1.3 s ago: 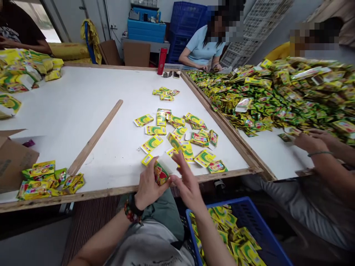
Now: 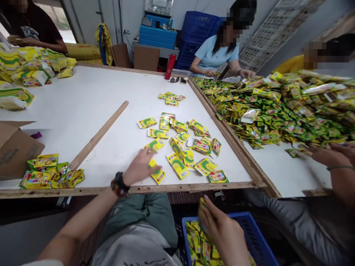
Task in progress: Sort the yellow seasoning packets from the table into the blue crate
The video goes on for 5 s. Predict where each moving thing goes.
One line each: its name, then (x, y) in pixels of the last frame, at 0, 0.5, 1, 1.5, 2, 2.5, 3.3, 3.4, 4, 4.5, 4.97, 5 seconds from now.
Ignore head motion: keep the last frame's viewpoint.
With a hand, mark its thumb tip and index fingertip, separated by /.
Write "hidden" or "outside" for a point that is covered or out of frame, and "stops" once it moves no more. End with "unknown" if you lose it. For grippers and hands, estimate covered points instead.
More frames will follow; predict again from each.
yellow seasoning packet: (158, 175) (159, 173) (168, 169) (166, 181) (164, 180) (163, 182) (183, 184) (183, 183) hidden hidden hidden hidden
yellow seasoning packet: (152, 163) (152, 163) (152, 163) (152, 163) (152, 163) (152, 163) (153, 166) (154, 167) (169, 183) (165, 185) (164, 181) (164, 180)
left hand: (161, 168)/(160, 155) (155, 160)/(161, 160) (169, 177)/(171, 165) (170, 184)/(164, 165) (167, 186)/(164, 169) (168, 189)/(169, 172) (149, 173)/(158, 164) (151, 174)/(160, 165) (178, 194)/(171, 177) (167, 191)/(164, 177) (168, 188)/(165, 169) (169, 188)/(165, 169)
right hand: (198, 203)/(195, 192) (162, 167)/(166, 151) (173, 162)/(177, 152) (171, 170)/(168, 172) (162, 175)/(160, 167) (167, 185)/(161, 172) (186, 178)/(186, 168) (186, 176)/(189, 166) (189, 190)/(188, 180) (169, 177)/(165, 173) (166, 175)/(163, 166) (166, 175)/(163, 166)

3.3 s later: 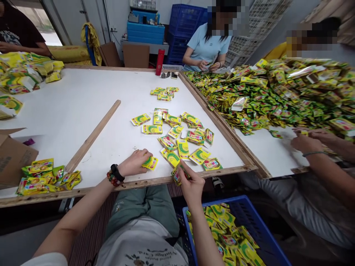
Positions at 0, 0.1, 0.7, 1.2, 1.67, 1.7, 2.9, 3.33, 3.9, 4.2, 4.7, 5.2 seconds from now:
yellow seasoning packet: (150, 163) (151, 163) (163, 174) (158, 175) (158, 172) (158, 171) hidden hidden hidden hidden hidden hidden
yellow seasoning packet: (152, 129) (152, 129) (152, 129) (152, 129) (152, 129) (152, 129) (152, 160) (160, 176) (161, 173) (187, 195) hidden hidden
yellow seasoning packet: (168, 143) (168, 143) (168, 143) (168, 143) (168, 143) (168, 143) (168, 143) (168, 143) (168, 143) (168, 143) (177, 163) (165, 176)
left hand: (145, 169)/(153, 159) (147, 169)/(155, 160) (173, 185)/(166, 170) (164, 184)/(160, 170) (165, 181)/(160, 164) (165, 182)/(160, 164) (158, 164)/(148, 148) (165, 180)/(160, 170) (167, 181)/(163, 165) (177, 188)/(176, 171) (167, 164)/(175, 161) (168, 178)/(164, 164)
right hand: (180, 169)/(180, 160) (181, 167)/(183, 158) (183, 180)/(183, 172) (163, 170)/(159, 167) (161, 168)/(158, 160) (161, 168)/(157, 161) (154, 170)/(151, 159) (160, 172)/(156, 166) (155, 174)/(153, 164) (186, 191)/(181, 182) (178, 166)/(172, 156) unknown

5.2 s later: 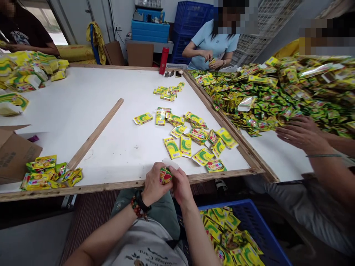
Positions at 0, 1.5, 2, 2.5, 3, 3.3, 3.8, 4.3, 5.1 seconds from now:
yellow seasoning packet: (203, 157) (203, 157) (203, 157) (203, 157) (203, 157) (201, 154) (169, 175) (168, 176) hidden
left hand: (169, 178)/(166, 164) (169, 188)/(165, 169) (172, 191)/(165, 172) (171, 190)/(164, 167) (175, 196)/(170, 169) (169, 178)/(171, 169) (173, 180)/(164, 163) (173, 184)/(169, 164) (175, 180)/(176, 175)

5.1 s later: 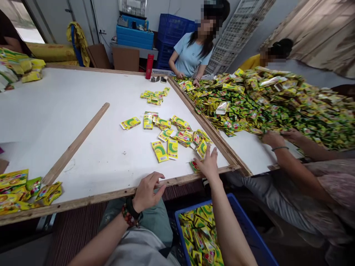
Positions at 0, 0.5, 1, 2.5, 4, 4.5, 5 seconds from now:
yellow seasoning packet: (202, 149) (166, 180) (158, 183) (183, 201) hidden hidden hidden
yellow seasoning packet: (195, 166) (195, 166) (195, 166) (195, 166) (160, 176) (160, 181) hidden
left hand: (164, 185)/(165, 179) (168, 187)/(164, 165) (162, 187)/(155, 172) (171, 199)/(162, 172) (163, 184)/(158, 170) (166, 190)/(161, 172) (156, 176)/(159, 172)
right hand: (198, 158)/(208, 147) (168, 180)/(165, 161) (155, 180)/(153, 166) (178, 188)/(176, 182) (157, 174)/(154, 166) (164, 185)/(157, 176) (167, 146)/(176, 139)

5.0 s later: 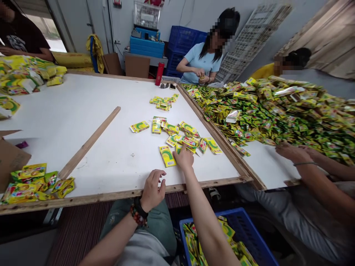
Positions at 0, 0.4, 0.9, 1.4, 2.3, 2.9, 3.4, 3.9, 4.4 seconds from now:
yellow seasoning packet: (180, 150) (183, 198) (165, 183) (165, 188) hidden hidden hidden hidden hidden
yellow seasoning packet: (168, 156) (168, 156) (168, 156) (168, 156) (164, 154) (166, 184) (165, 184) hidden hidden
yellow seasoning packet: hidden hidden (219, 160) (219, 160) (219, 160) (219, 160) (219, 160) (219, 160) (197, 163)
left hand: (163, 180)/(167, 175) (177, 194)/(182, 174) (169, 191)/(161, 171) (170, 197)/(164, 175) (158, 171)/(154, 161) (167, 190)/(163, 176) (169, 189)/(164, 178) (172, 188)/(172, 181) (174, 186)/(171, 171)
right hand: (175, 151)/(183, 145) (177, 176)/(173, 179) (170, 180)/(163, 176) (167, 181)/(164, 172) (161, 161)/(171, 148) (164, 179)/(159, 171) (161, 179)/(158, 169) (212, 179)/(215, 170) (188, 164)/(194, 158)

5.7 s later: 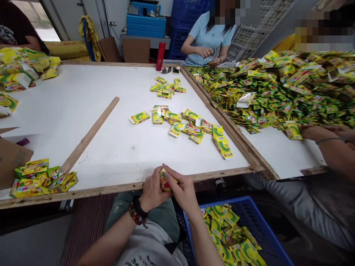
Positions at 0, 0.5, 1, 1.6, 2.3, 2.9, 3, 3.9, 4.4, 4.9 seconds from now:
yellow seasoning packet: (166, 180) (216, 227) hidden hidden hidden hidden hidden hidden hidden hidden
yellow seasoning packet: (224, 147) (224, 147) (199, 155) (174, 180) (175, 181) (171, 176) (174, 177) hidden hidden hidden
yellow seasoning packet: (140, 117) (140, 117) (140, 117) (140, 117) (140, 117) (140, 117) (140, 117) (160, 163) (169, 180) (170, 181)
left hand: (169, 187)/(163, 168) (174, 192)/(168, 173) (182, 183)/(195, 170) (174, 183)/(168, 168) (178, 187)/(173, 166) (174, 185)/(175, 173) (176, 191)/(177, 175) (170, 167)/(166, 147) (175, 186)/(169, 174) (176, 186)/(170, 173)
right hand: (165, 174)/(161, 165) (196, 185)/(197, 179) (203, 157)/(199, 156) (171, 175)/(167, 169) (170, 182)/(166, 169) (167, 182)/(162, 165) (174, 186)/(168, 171) (165, 172)/(160, 158) (173, 177)/(165, 170) (169, 176)/(165, 168)

